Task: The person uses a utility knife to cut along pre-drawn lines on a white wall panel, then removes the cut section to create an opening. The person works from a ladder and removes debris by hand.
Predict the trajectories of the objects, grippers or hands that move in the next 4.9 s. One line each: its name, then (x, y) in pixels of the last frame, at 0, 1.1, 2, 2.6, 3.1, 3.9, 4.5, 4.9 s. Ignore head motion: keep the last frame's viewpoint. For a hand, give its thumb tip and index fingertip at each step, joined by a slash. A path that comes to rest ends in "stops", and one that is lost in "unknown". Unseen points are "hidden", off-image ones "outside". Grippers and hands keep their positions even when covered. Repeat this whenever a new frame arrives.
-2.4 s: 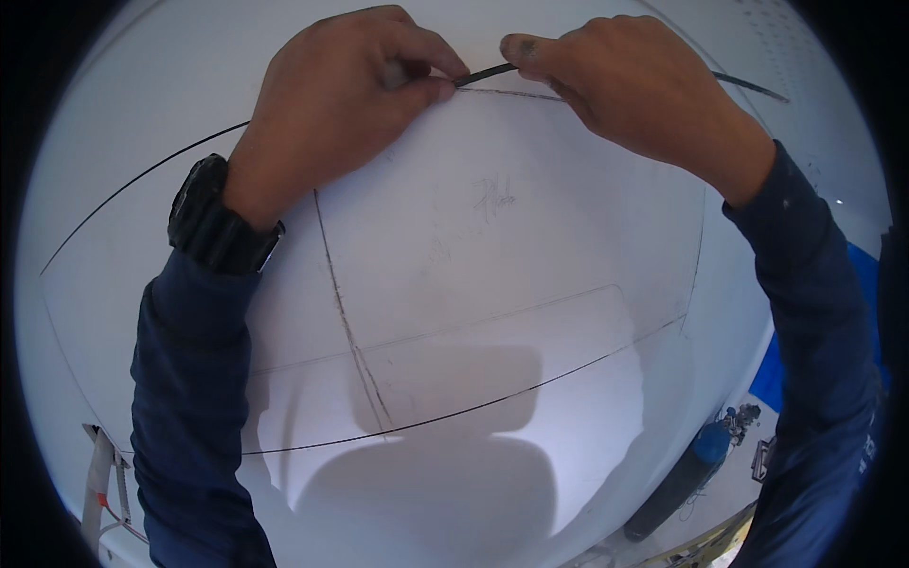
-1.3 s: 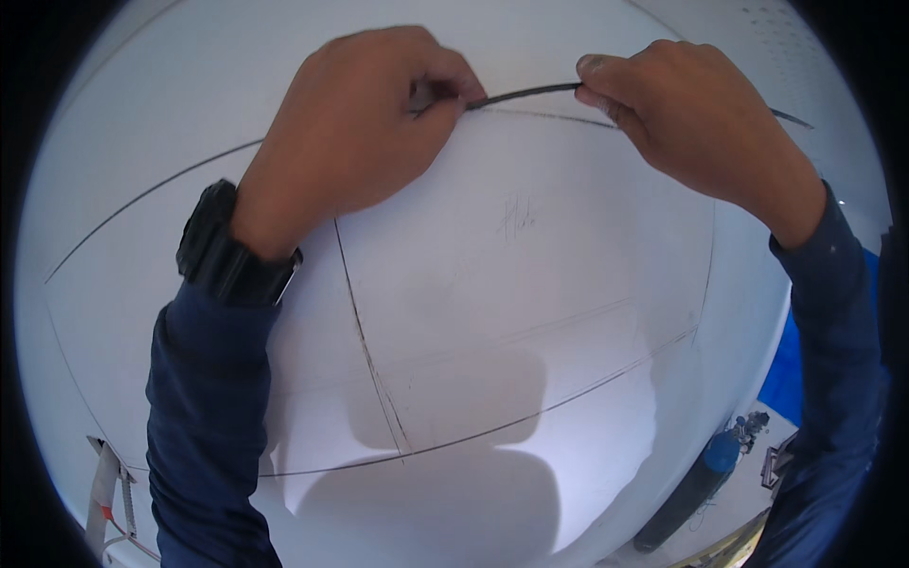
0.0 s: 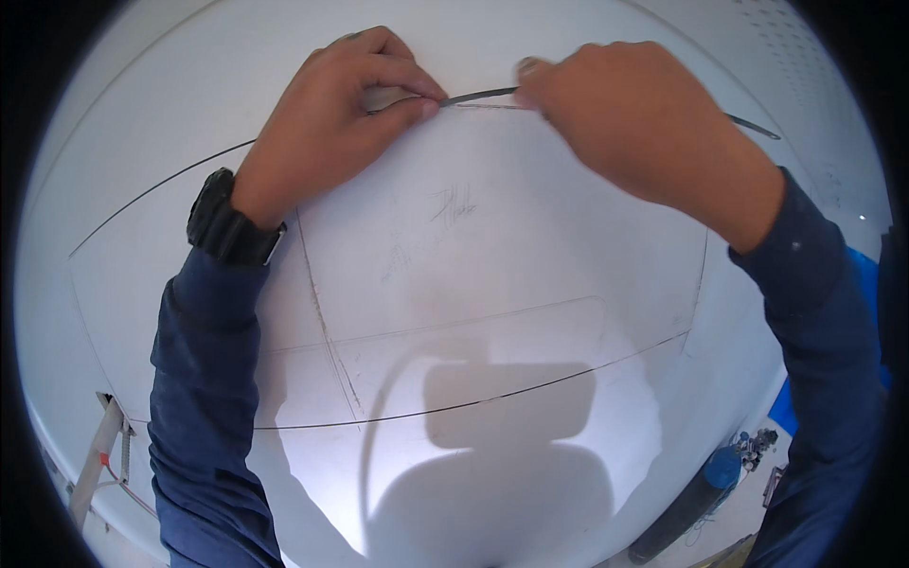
black hacksaw blade: (500, 92) (522, 90) (522, 86) (532, 85) (515, 97) (549, 97) (587, 108) (642, 120)
left hand: (424, 102)/(432, 94) (437, 107)/(459, 85) (437, 102)/(455, 86) (430, 107)/(457, 83) (423, 126)/(452, 58) (436, 119)/(437, 58) (412, 123)/(430, 53) (433, 137)/(429, 69)
right hand: (547, 101)/(555, 93) (560, 98)/(570, 92) (557, 95)/(560, 83) (573, 97)/(584, 93) (545, 108)/(542, 104) (584, 107)/(586, 96) (608, 118)/(616, 114) (663, 132)/(676, 134)

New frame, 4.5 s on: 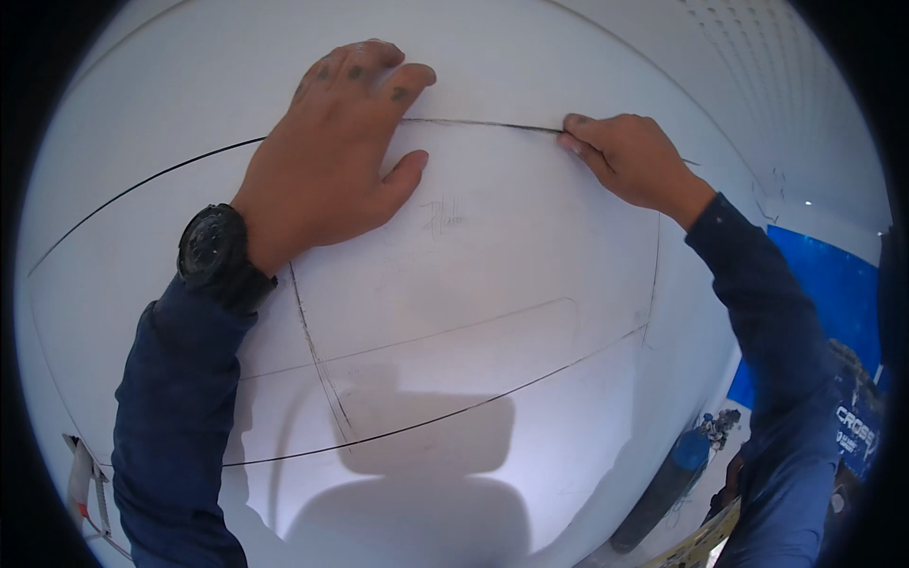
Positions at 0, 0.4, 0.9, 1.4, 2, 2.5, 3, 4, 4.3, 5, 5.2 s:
black hacksaw blade: (554, 131) (604, 140) (568, 153) (152, 185) (168, 176) (180, 170) (188, 170) (190, 179) (178, 190) (207, 193) (212, 189)
left hand: (395, 146)/(420, 76) (421, 161)/(420, 92) (451, 156)/(431, 93) (151, 213)/(171, 244) (177, 233)/(168, 207) (173, 250)/(163, 210) (179, 249)/(172, 209) (181, 238)/(175, 210) (182, 241)/(170, 217) (196, 241)/(187, 220) (201, 247)/(194, 230)
right hand: (575, 141)/(580, 136) (624, 152)/(635, 152) (590, 212)/(575, 240) (492, 258)/(465, 282) outside/(538, 100) unknown

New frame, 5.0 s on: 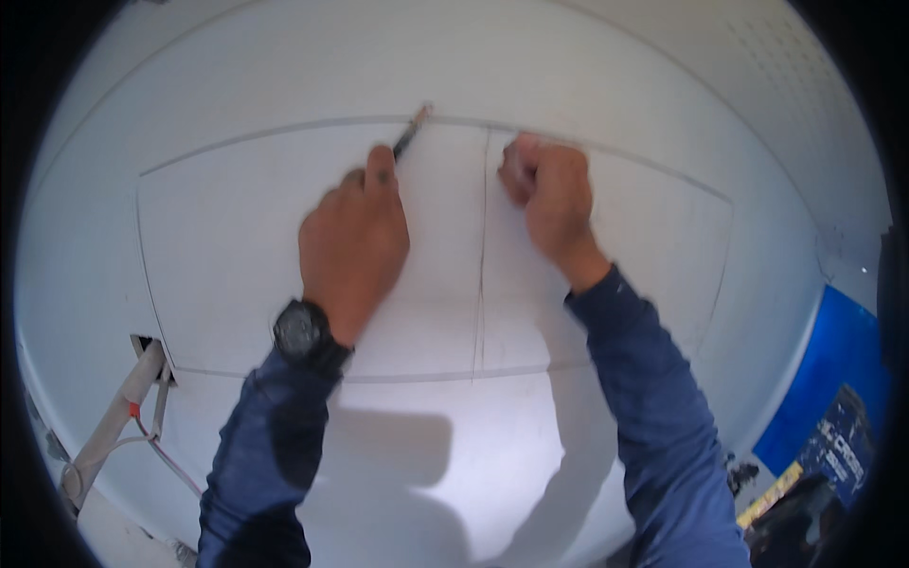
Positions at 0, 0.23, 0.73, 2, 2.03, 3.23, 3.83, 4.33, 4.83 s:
black hacksaw blade: (402, 143) (404, 141) (411, 137) (656, 388) (653, 388) (668, 396) (669, 389) (677, 405) (641, 395)
left hand: (384, 178)/(376, 160) (384, 184)/(377, 169) (387, 190)/(383, 165) (607, 119)/(602, 79) (603, 123)/(599, 83) (522, 32)/outside (548, 63)/(536, 26) (506, 179)/(458, 121) (508, 142)/(464, 102)
right hand: (570, 122)/(551, 147) (741, 169)/(693, 165) (633, 60)/(605, 103) (652, 387)/(630, 418) (650, 385)/(629, 417) (672, 390)/(644, 439) (676, 384)/(651, 427) (682, 405)/(652, 457) (649, 397)/(620, 445)

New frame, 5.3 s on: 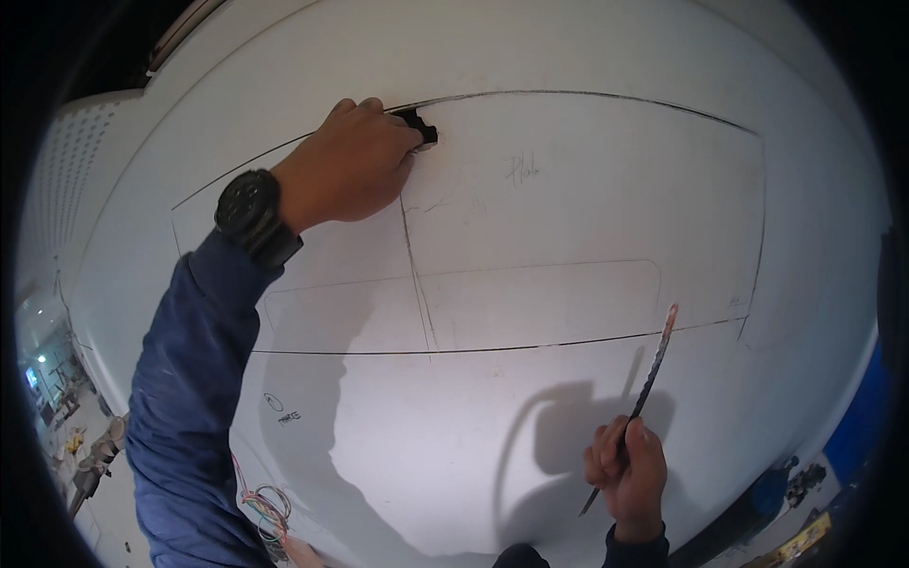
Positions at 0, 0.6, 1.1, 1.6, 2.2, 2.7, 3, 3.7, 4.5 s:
black hacksaw blade: (638, 408) (623, 420) (707, 431) (714, 446) (707, 462) (731, 505) (723, 507) (725, 504) (718, 511)
broken white drywall piece: hidden hidden hidden hidden hidden (565, 82) (559, 99) (555, 86) (559, 159)
left hand: (393, 154)/(393, 155) (478, 119)/(465, 130) (468, 157)/(453, 165) (507, 104)/(483, 106) (541, 78)/(525, 86) (562, 100)/(523, 82) (584, 156)/(553, 110) (556, 134)/(548, 135) (532, 213)/(526, 161)
right hand: (640, 415)/(608, 461) (621, 433)/(604, 480) (714, 426)/(689, 461) (724, 436)/(700, 471) (720, 446)/(695, 482) (742, 492)/(719, 523) (735, 495)/(712, 525) (735, 496)/(710, 524) (720, 505)/(700, 532)

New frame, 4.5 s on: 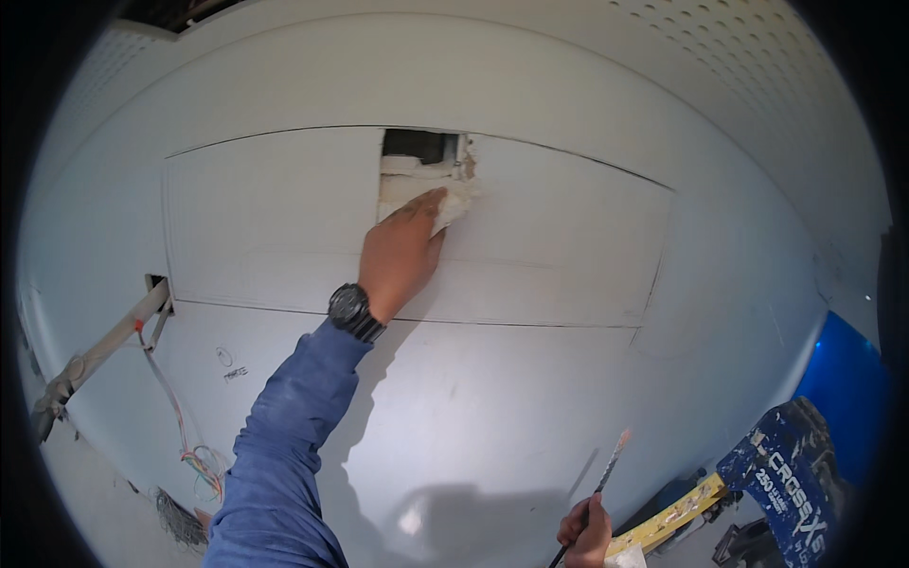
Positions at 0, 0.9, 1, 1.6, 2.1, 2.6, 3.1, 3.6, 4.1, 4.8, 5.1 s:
black hacksaw blade: (594, 498) (583, 501) (581, 503) (579, 501) (578, 497) (579, 501) (579, 500) (580, 504) (583, 450) (556, 262) (574, 257)
broken white drywall piece: (452, 203) (395, 467) (381, 473) hidden hidden hidden hidden hidden hidden hidden hidden
small drywall chunk: (408, 165) (408, 165) (408, 165) (411, 192) (428, 181) (375, 481) hidden hidden hidden hidden hidden
left hand: (436, 235)/(439, 196) (399, 454)/(399, 441) (396, 381)/(401, 360) (405, 177)/(403, 168) (394, 193)/(395, 189) (430, 278)/(423, 210) (479, 220)/(446, 173) (484, 218)/(449, 175) (489, 203)/(463, 166) (473, 158)/(463, 155) (464, 158)/(458, 159)
right hand: (595, 493)/(578, 516) (590, 495)/(571, 520) (590, 493)/(571, 518) (586, 489)/(570, 516) (585, 490)/(566, 513) (587, 488)/(569, 512) (586, 489)/(568, 513) (589, 488)/(570, 514) (594, 436)/(568, 457) (557, 257)/(555, 291) (572, 251)/(573, 285)

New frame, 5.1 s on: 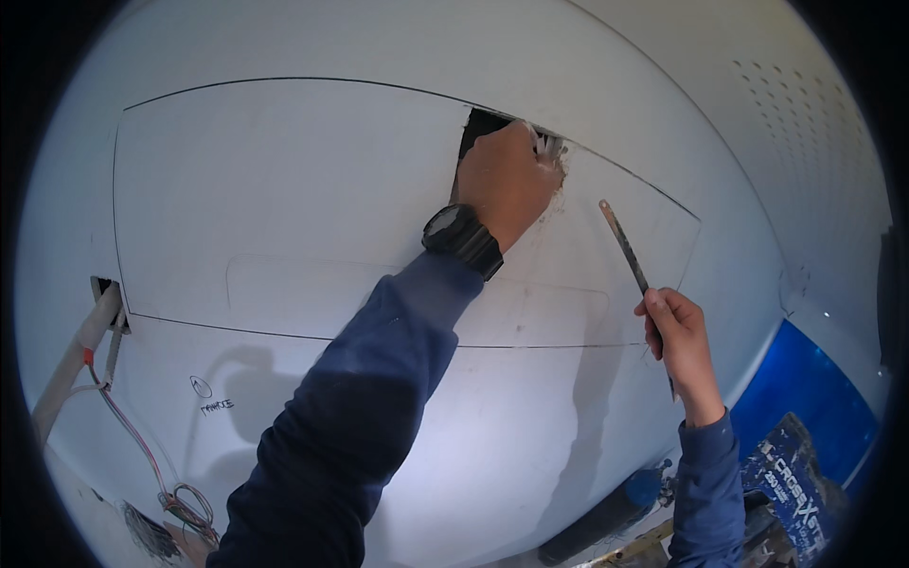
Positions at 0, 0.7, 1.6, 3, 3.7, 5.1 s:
black hacksaw blade: (646, 291) (639, 192) (615, 155) (629, 164) (633, 176) (635, 163)
left hand: (542, 160)/(529, 158) (548, 167)/(527, 149) (571, 163)/(531, 184) (574, 160)/(526, 155) (567, 172)/(524, 163) (564, 167)/(523, 155)
right hand: (649, 287)/(639, 317) (646, 201)/(656, 226) (622, 163)/(629, 156) (630, 174)/(639, 177) (636, 183)/(648, 185) (637, 167)/(650, 171)

